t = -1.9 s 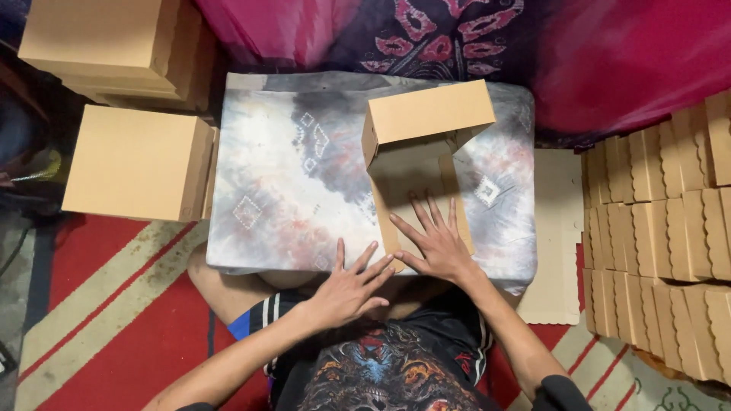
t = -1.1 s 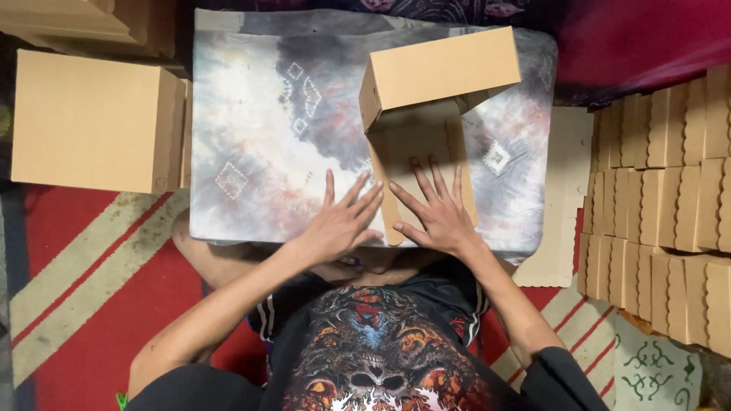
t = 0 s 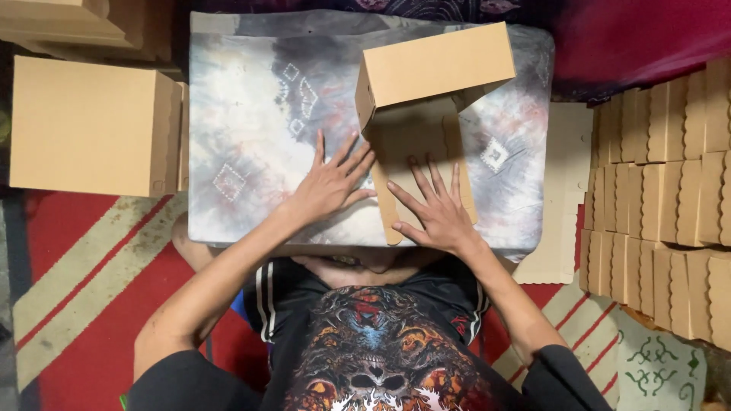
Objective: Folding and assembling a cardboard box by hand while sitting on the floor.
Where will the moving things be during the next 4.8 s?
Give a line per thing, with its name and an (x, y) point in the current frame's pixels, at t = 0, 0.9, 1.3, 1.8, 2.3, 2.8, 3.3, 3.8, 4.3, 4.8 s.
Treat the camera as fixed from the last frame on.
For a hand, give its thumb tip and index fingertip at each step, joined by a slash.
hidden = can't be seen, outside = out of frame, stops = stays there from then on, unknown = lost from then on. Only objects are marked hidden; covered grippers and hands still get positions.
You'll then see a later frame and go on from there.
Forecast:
left hand: (375, 195)/(374, 153) (389, 288)/(393, 253) (375, 203)/(375, 163) (383, 237)/(384, 198) (385, 286)/(393, 247) (379, 196)/(373, 155) (390, 273)/(390, 230) (377, 237)/(378, 195) (378, 222)/(373, 177) (387, 294)/(388, 257)

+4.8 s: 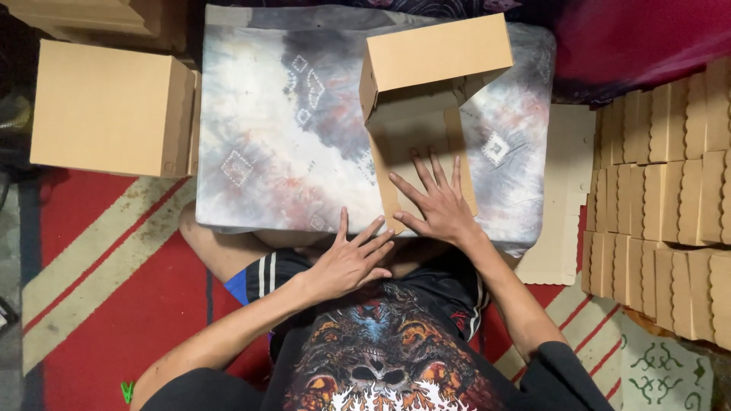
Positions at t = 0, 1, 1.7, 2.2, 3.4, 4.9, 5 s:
left hand: (391, 277)/(392, 241) (389, 254)/(390, 210) (379, 181)/(375, 142) (389, 247)/(388, 203) (386, 240)/(384, 199) (389, 274)/(391, 230) (387, 264)/(387, 231)

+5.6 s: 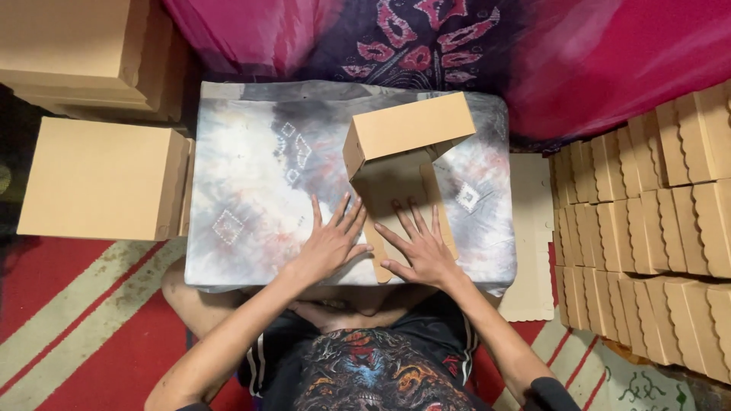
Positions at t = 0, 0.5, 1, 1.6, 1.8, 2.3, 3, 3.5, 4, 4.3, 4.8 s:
partly folded brown cardboard box: (401, 176) (400, 175) (399, 173) (403, 172) (402, 172) (393, 171) (378, 173) (381, 170) (358, 169) stops
left hand: (373, 248)/(365, 211) (386, 318)/(382, 276) (367, 251)/(365, 214) (384, 309)/(378, 266) (386, 315)/(383, 278) (382, 260)/(377, 229) (409, 242)/(408, 216) (406, 242)/(405, 217) (400, 253)/(391, 219) stops
right hand: (382, 263)/(374, 227) (382, 263)/(374, 229) (381, 265)/(373, 230) (383, 265)/(375, 229) (383, 263)/(377, 229) (439, 238)/(433, 223) (424, 217)/(414, 201) (414, 278)/(409, 255) (411, 254)/(403, 241) (402, 204)/(389, 181) (408, 285)/(399, 252)

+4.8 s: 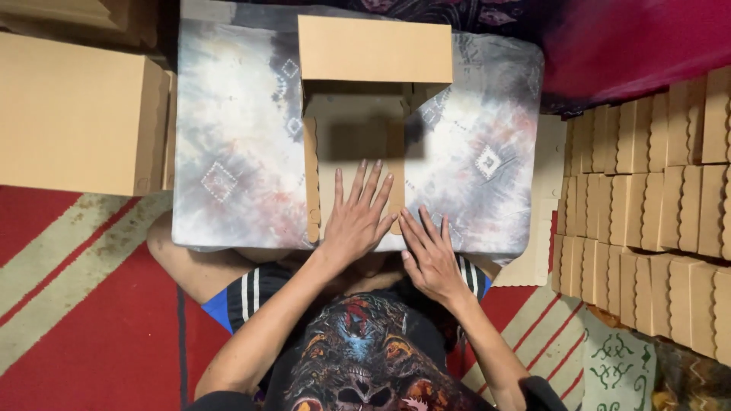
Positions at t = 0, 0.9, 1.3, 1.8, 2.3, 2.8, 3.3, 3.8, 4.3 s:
partly folded brown cardboard box: (364, 118) (364, 125) (362, 132) (364, 130) (372, 116) (419, 113) (414, 115) (407, 114) (408, 116)
left hand: (396, 215)/(391, 176) (396, 218)/(392, 179) (398, 220)/(390, 182) (397, 221)/(390, 182) (334, 201)/(327, 180) (380, 210)/(371, 179) (383, 224)/(371, 187) (366, 191)/(359, 153) (374, 243)/(373, 198)
right hand: (404, 252)/(399, 217) (398, 264)/(399, 228) (392, 182)/(396, 157) (399, 252)/(399, 222) (381, 199)/(390, 166) (381, 214)/(386, 176) (380, 214)/(384, 174) (385, 218)/(379, 189) (386, 216)/(378, 189)

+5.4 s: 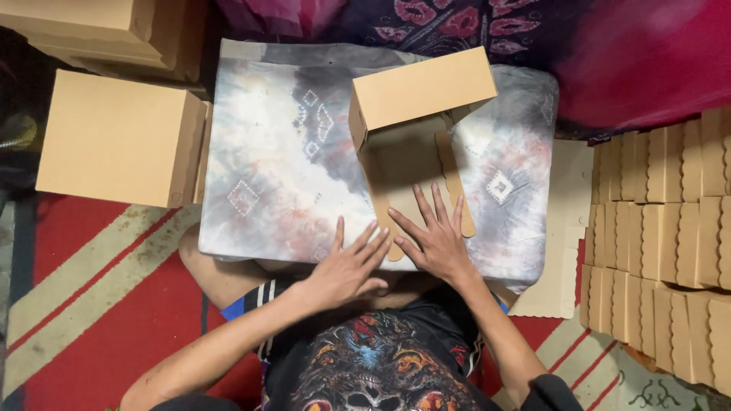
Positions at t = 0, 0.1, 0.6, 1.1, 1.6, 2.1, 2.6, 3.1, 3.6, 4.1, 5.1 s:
left hand: (389, 286)/(391, 240) (392, 311)/(398, 266) (374, 209)/(368, 170) (389, 306)/(397, 267) (375, 237)/(376, 198) (375, 240)/(381, 201) (387, 299)/(391, 251) (368, 214)/(368, 176) (385, 297)/(390, 249) (364, 213)/(367, 177) (371, 241)/(379, 203)

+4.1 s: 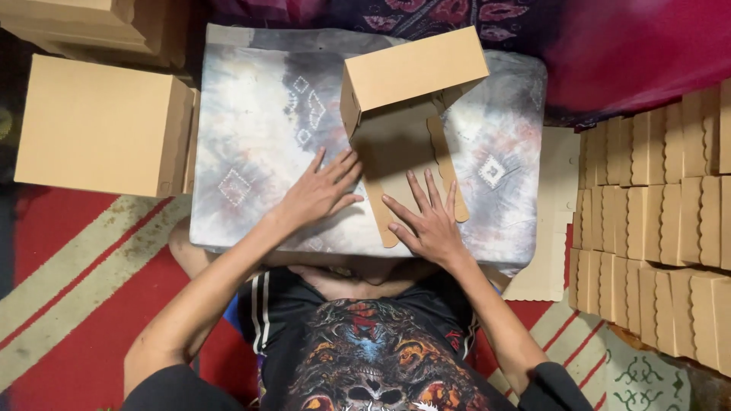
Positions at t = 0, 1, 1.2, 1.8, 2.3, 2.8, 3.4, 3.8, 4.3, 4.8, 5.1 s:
left hand: (360, 200)/(363, 163) (368, 228)/(375, 189) (362, 196)/(363, 159) (383, 286)/(387, 243) (362, 211)/(366, 172) (379, 259)/(380, 219) (362, 206)/(364, 172) (382, 276)/(385, 231) (365, 230)/(372, 198) (378, 278)/(379, 230) (385, 271)/(390, 228)

